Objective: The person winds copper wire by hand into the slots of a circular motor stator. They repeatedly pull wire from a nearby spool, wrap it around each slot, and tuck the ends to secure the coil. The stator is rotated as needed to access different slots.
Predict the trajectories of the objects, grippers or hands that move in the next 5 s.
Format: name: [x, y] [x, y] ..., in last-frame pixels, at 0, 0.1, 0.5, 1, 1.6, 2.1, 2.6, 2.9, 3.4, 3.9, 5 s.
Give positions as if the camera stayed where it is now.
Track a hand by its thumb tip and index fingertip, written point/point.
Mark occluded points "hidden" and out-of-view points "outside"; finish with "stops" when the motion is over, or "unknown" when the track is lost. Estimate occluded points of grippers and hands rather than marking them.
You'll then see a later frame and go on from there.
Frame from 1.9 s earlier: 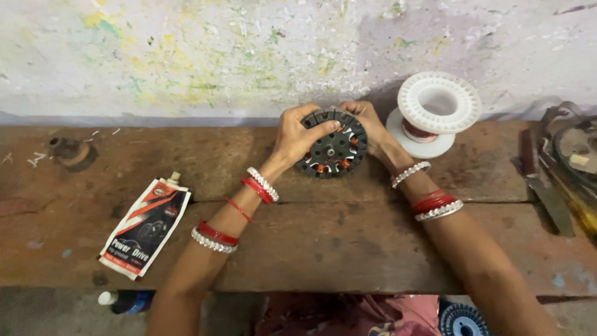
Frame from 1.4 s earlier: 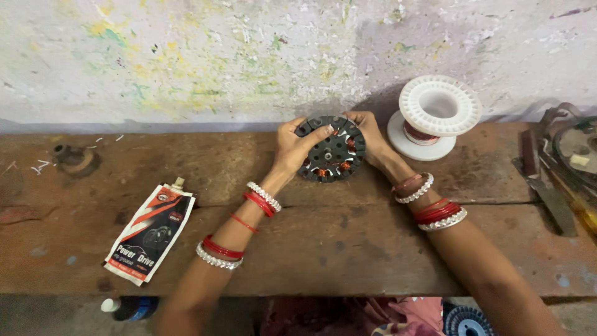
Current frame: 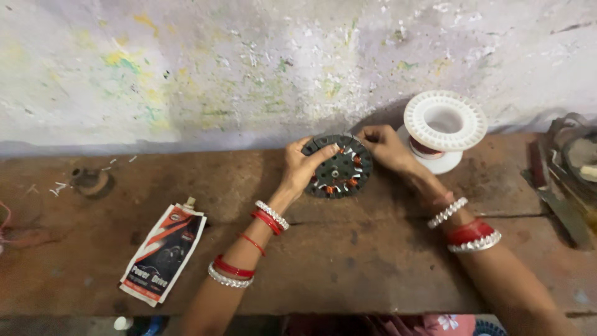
left hand: [333, 149]/[333, 144] [333, 150]/[333, 144] [334, 149]/[334, 144] [334, 151]/[334, 144] [334, 150]/[332, 144] [335, 151]/[333, 144] [335, 153]/[332, 143] [336, 153]/[334, 143] [335, 152]/[332, 143] [335, 162]/[347, 150] [335, 152]/[331, 156]
right hand: [354, 140]/[353, 146] [356, 139]/[355, 142] [365, 128]/[365, 135] [357, 150]/[362, 150] [356, 159]/[363, 162] [349, 164]/[356, 152] [351, 158]/[357, 151] [346, 160]/[352, 155] [344, 162]/[350, 161] [344, 164]/[350, 160] [368, 142]/[373, 136]

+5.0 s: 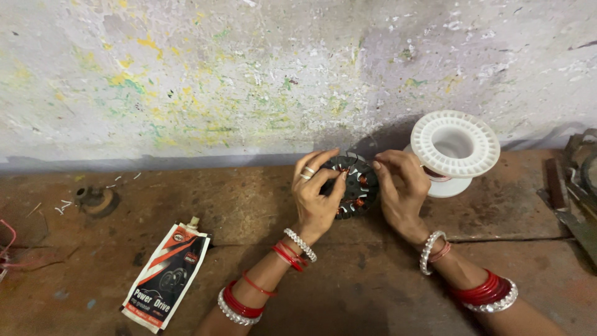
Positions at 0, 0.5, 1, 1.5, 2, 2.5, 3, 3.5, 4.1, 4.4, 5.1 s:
left hand: [342, 173]/[339, 177] [341, 173]/[335, 174] [340, 173]/[334, 174] [343, 173]/[336, 171] [343, 173]/[337, 173] [339, 170]/[328, 158] [344, 173]/[327, 145] [343, 174]/[334, 152] [341, 176]/[333, 157] [341, 179]/[343, 168] [344, 184]/[345, 168]
right hand: [377, 162]/[382, 156] [379, 163]/[368, 141] [370, 154]/[344, 137] [379, 147]/[349, 142] [378, 151]/[345, 143] [368, 158]/[356, 154] [356, 170]/[356, 160] [354, 169]/[358, 164] [356, 172]/[359, 167] stops

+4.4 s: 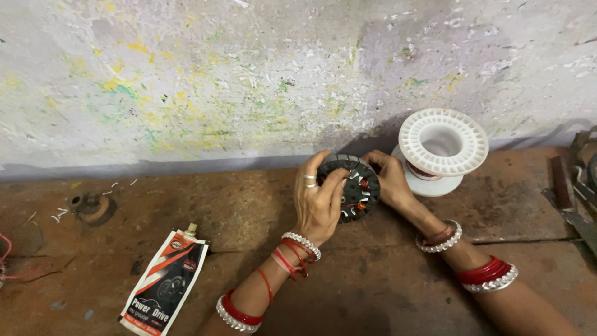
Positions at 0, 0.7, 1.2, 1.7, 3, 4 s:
left hand: [340, 182]/[342, 171] [344, 187]/[344, 171] [344, 177]/[332, 144] [343, 175]/[343, 165] stops
right hand: [357, 174]/[359, 169] [356, 176]/[360, 171] [357, 176]/[360, 170] [357, 176]/[358, 166] [365, 164]/[367, 160] [384, 155]/[384, 141]

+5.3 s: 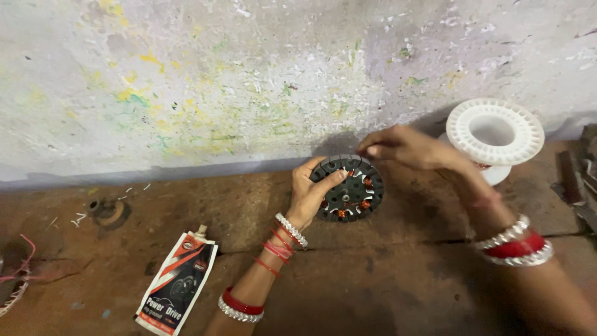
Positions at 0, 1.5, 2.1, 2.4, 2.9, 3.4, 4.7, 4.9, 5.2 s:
left hand: [344, 174]/[341, 166] [344, 174]/[341, 168] [344, 174]/[340, 169] [344, 176]/[341, 169] [344, 174]/[330, 154] [356, 197]/[357, 184] [346, 178]/[343, 176] stops
right hand: [372, 154]/[362, 152] [364, 188]/[365, 182] [368, 198]/[367, 191] [367, 199]/[366, 193] [368, 200]/[367, 193] [368, 199]/[368, 190] [371, 151]/[365, 145] [352, 145]/[345, 141] [343, 148]/[339, 147]

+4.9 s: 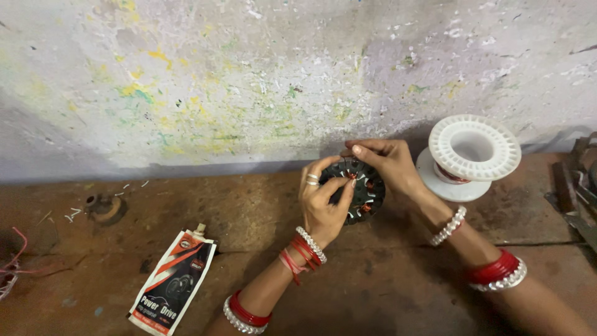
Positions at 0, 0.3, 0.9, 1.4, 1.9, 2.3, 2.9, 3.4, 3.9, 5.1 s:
left hand: [352, 182]/[348, 179] [352, 182]/[347, 180] [348, 179]/[339, 177] [342, 175]/[338, 161] [343, 177]/[337, 165] [344, 175]/[341, 164] [349, 173]/[343, 168] stops
right hand: [356, 149]/[349, 144] [346, 151]/[342, 150] [347, 155]/[345, 158] [353, 164]/[349, 165] [352, 165]/[353, 168] [354, 166]/[354, 167] [355, 162]/[352, 164] [372, 154]/[371, 151] [374, 178]/[371, 171] [371, 198]/[366, 202]

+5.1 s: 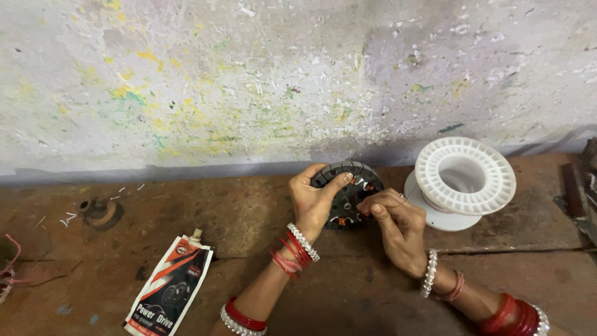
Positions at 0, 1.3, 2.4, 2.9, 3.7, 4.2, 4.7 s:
white plastic spool of copper wire: [460, 184] [446, 152] [466, 152] stops
left hand: [348, 175]/[341, 171] [357, 195]/[347, 196] [345, 184]/[340, 180] [345, 184]/[340, 183] [342, 180]/[332, 160] [343, 182]/[334, 163] [343, 183]/[338, 165]
right hand: [371, 203]/[365, 206] [442, 177]/[440, 113] [362, 156]/[358, 152] [339, 146]/[344, 143] [347, 164]/[347, 162] [345, 166]/[349, 168] [358, 146]/[355, 140]

